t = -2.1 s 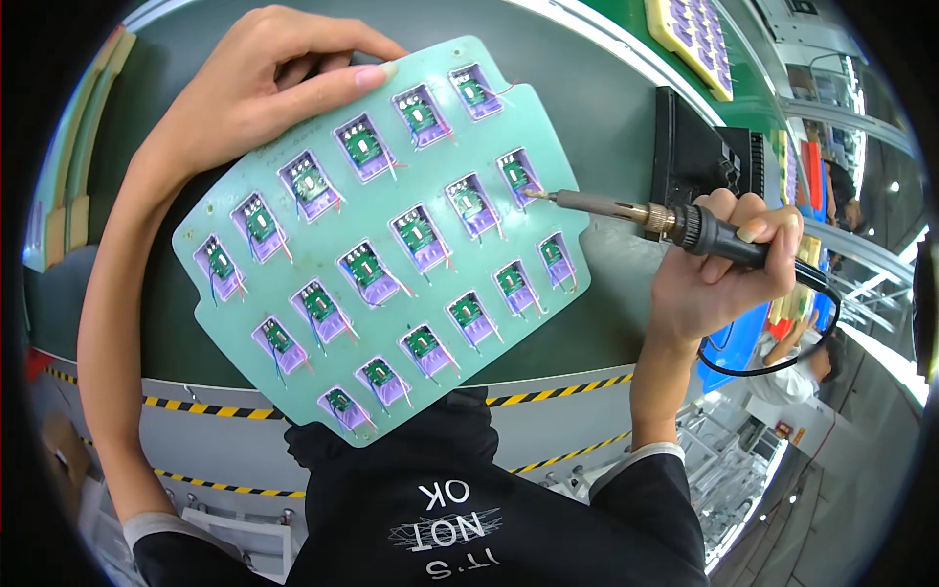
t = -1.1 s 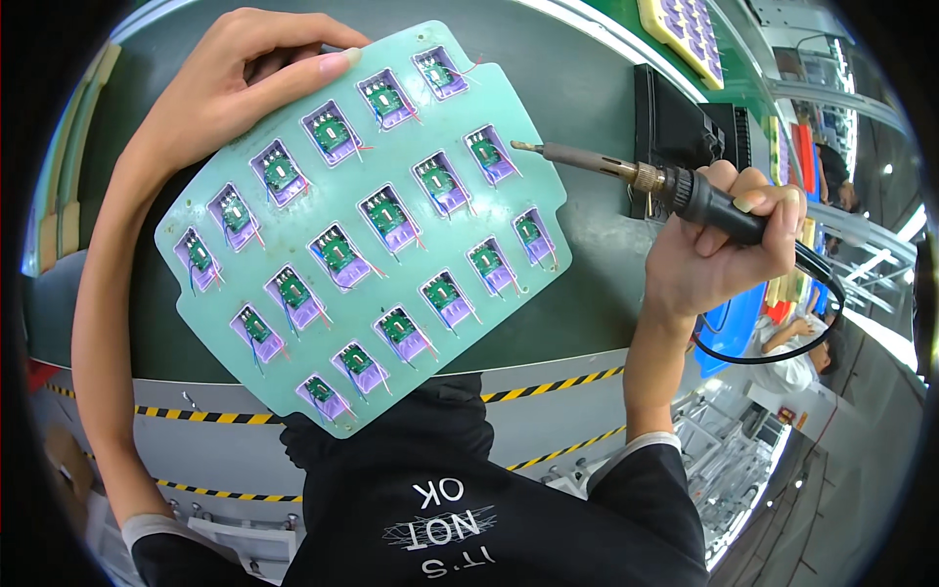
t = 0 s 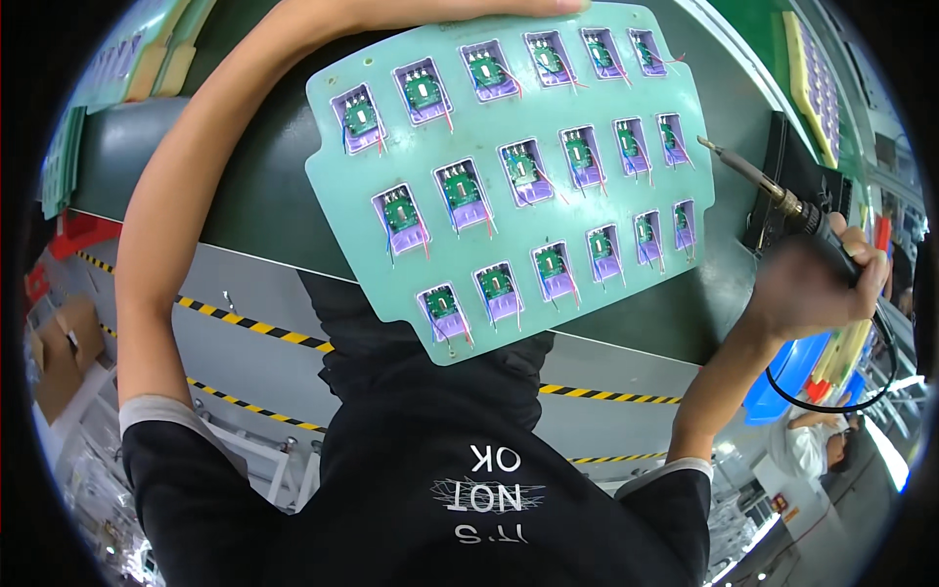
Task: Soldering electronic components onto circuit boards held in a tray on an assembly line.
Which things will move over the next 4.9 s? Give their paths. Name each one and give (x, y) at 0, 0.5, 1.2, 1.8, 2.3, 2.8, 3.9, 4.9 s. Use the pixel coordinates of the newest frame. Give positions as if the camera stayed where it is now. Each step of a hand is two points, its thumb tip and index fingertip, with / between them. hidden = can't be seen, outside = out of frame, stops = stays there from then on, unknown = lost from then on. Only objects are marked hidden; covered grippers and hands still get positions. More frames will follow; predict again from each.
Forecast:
soldering iron: (804, 216) (807, 217) (813, 212) (816, 211) (806, 213) (782, 291) (751, 285) (842, 285)
green slotted cover plate: (521, 173) (535, 176) (563, 156) (553, 149) (545, 143) (529, 149) (543, 159) (508, 147)
yellow tray of circuit boards: (521, 173) (535, 176) (563, 156) (553, 149) (545, 143) (529, 149) (543, 159) (508, 147)
left hand: (573, 6)/outside (581, 14)/(576, 3) (627, 13)/(614, 1) outside outside outside (599, 2)/outside outside
right hand: (883, 272)/(852, 254) (880, 269)/(850, 251) (881, 258)/(852, 248) (889, 261)/(861, 249) (883, 261)/(852, 249) (812, 335)/(842, 325) (785, 322)/(811, 317) (889, 353)/(870, 324)

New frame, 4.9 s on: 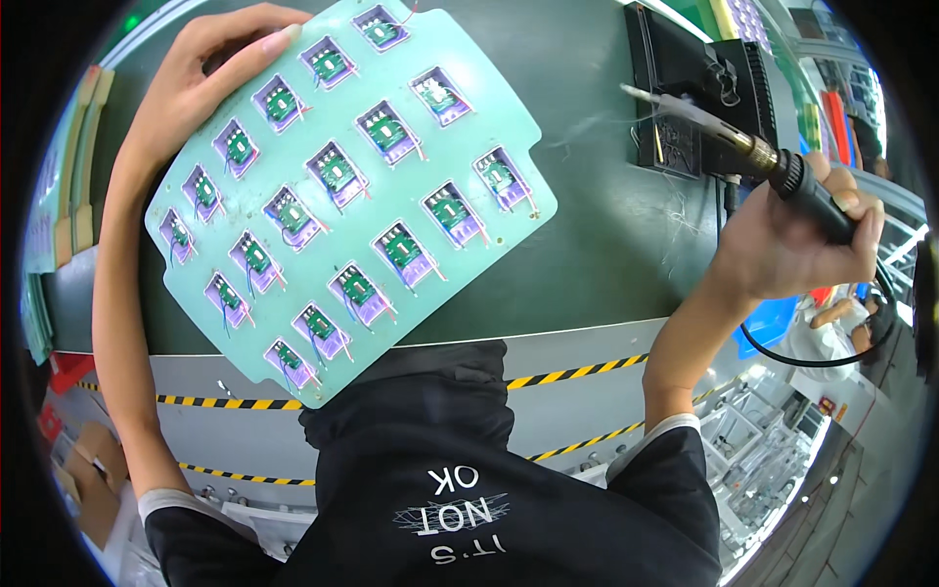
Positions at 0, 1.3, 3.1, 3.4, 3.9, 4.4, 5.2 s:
soldering iron: (786, 172) (757, 184) (586, 114) (595, 127) (813, 165) (858, 290) (847, 335)
green slotted cover plate: (340, 194) (354, 208) (346, 193) (355, 197) (330, 183) (303, 178) outside
yellow tray of circuit boards: (340, 194) (355, 208) (346, 193) (355, 197) (330, 182) (307, 181) outside
left hand: (276, 49)/(299, 37) (187, 318)/(188, 259) (183, 288)/(162, 227) (193, 290)/(170, 230) (156, 266)/(184, 222) (165, 259)/(193, 215) outside
right hand: (881, 238)/(843, 209) (849, 218)/(814, 218) (698, 109)/(692, 134) (698, 121)/(694, 140) (890, 244)/(859, 213) (879, 336)/(862, 325) (882, 323)/(852, 322)

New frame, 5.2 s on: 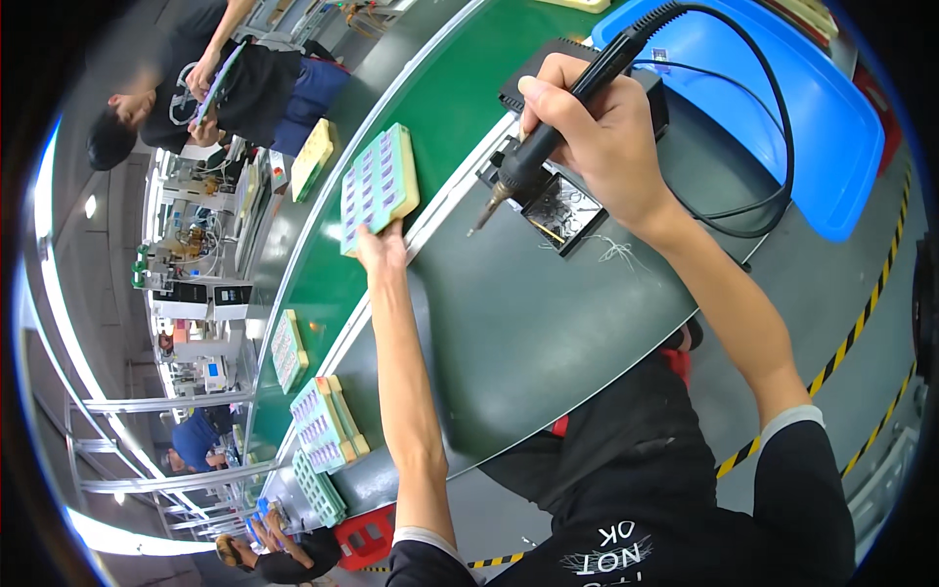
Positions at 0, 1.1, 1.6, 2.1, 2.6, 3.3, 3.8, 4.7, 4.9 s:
soldering iron: (528, 158) (525, 160) (516, 179) (542, 196) (552, 175) (461, 261) (487, 218) (487, 208) (491, 200)
green slotted cover plate: (373, 188) (390, 155) (324, 160) (270, 471) (314, 478) (306, 483) (306, 483) hidden hidden
yellow tray of circuit boards: (390, 188) (417, 150) stops
circuit board tray with green cover: (318, 426) (318, 426) (318, 426) (318, 426) (318, 426) (323, 416) (335, 461) (444, 357) (445, 359)
left hand: (357, 221)/(364, 207) (374, 184)/(408, 172) (311, 204)/(327, 193) (262, 518)/(271, 509) (320, 513)/(337, 517) (314, 454)/(330, 464) (324, 490)/(332, 478) (392, 308)/(407, 286) (392, 308)/(402, 284)
right hand: (527, 89)/(544, 130) (511, 112)/(535, 146) (490, 150)/(513, 165) (540, 135)/(547, 150) (550, 121)/(554, 141) (425, 203)/(459, 215) (473, 170)/(494, 195) (495, 147)/(505, 181) (496, 138)/(508, 170)

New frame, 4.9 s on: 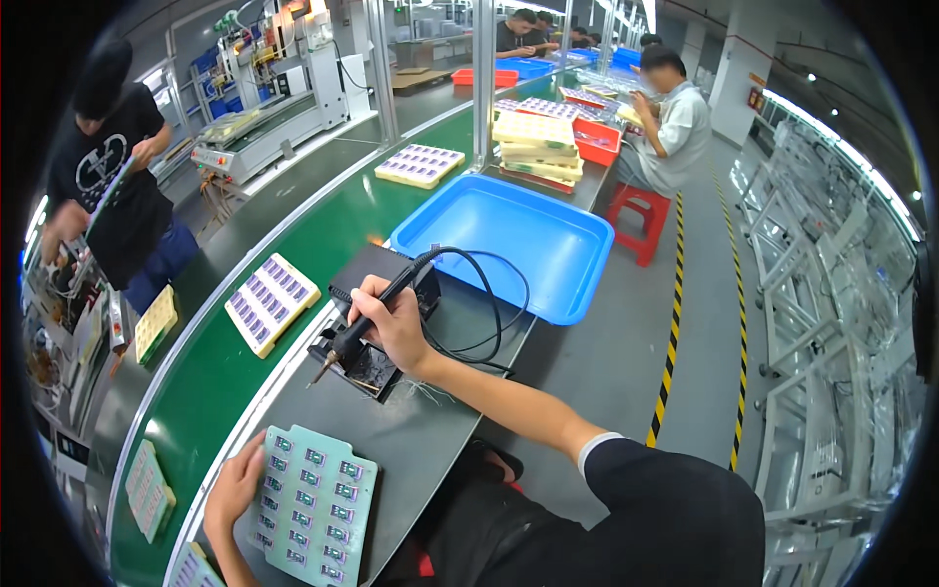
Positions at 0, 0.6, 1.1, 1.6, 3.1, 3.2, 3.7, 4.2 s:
soldering iron: (352, 338) (343, 365) (366, 371) (374, 361) (290, 442) (289, 441) (285, 464) (285, 467)
circuit board tray with green cover: (311, 506) (314, 515) (326, 509) (365, 492) (344, 511) (341, 511) (343, 512) hidden
left hand: (259, 454)/(262, 436) (251, 488)/(253, 468) (254, 487)/(256, 462) (259, 472)/(263, 451) (262, 492)/(264, 470) stops
right hand: (357, 294)/(362, 316) (336, 323)/(346, 347) (355, 324)/(368, 342) (356, 321)/(365, 349) (267, 406)/(280, 419) (266, 407)/(278, 419) (269, 441)/(277, 433) (270, 447)/(278, 436)

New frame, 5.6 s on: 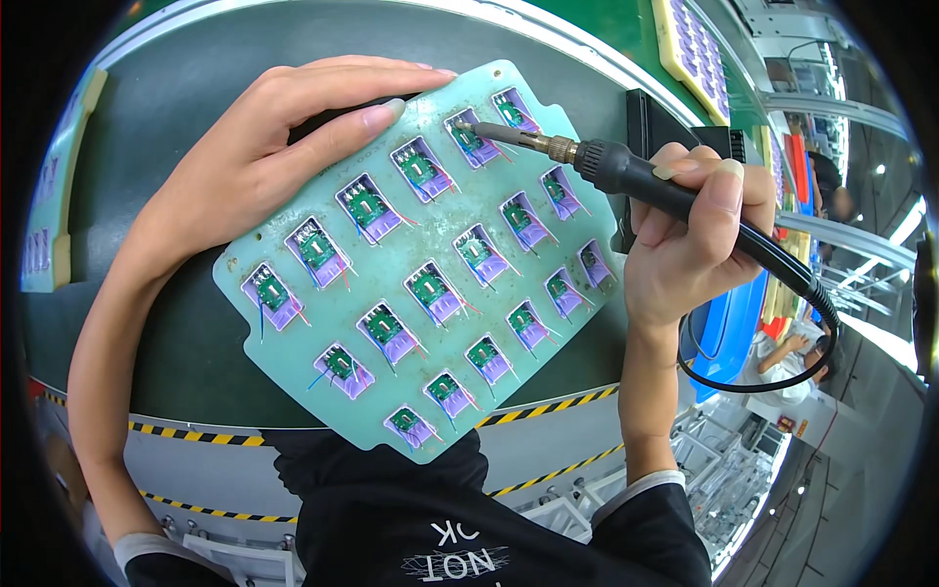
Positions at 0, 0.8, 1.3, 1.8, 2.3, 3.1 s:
soldering iron: (605, 164) (669, 165) (651, 152) (615, 173) (596, 169) (746, 204)
right hand: (722, 171)/(698, 181) (784, 191)/(748, 196) (764, 167)/(725, 177) (738, 186)/(710, 190) (699, 180)/(690, 188) (849, 258)/(805, 231)

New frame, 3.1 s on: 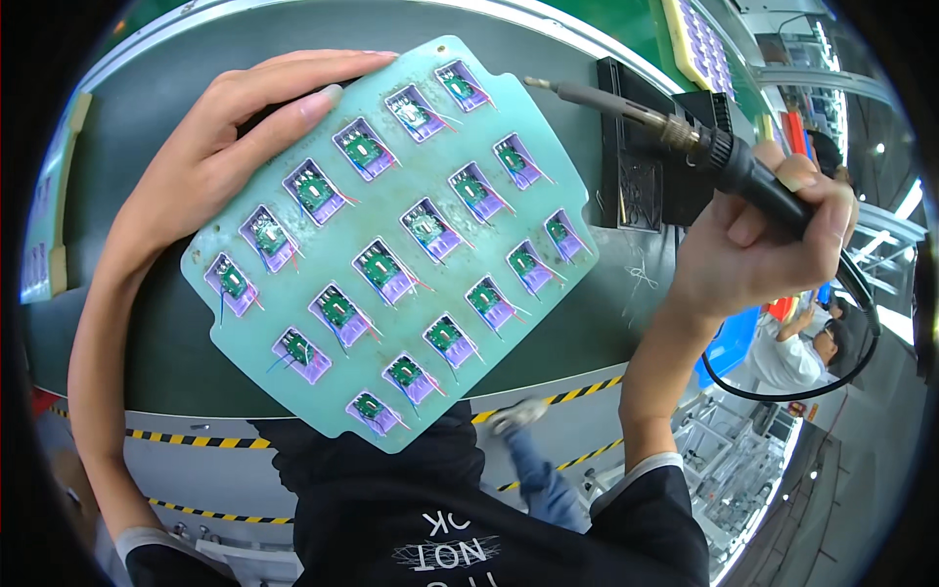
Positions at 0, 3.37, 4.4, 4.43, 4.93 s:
soldering iron: (725, 157) (741, 198) (672, 257) (670, 257) (663, 256)
right hand: (850, 211)/(796, 183) (831, 244)/(791, 230) (751, 254)/(732, 265) (750, 255)/(732, 265) (744, 257)/(726, 260)

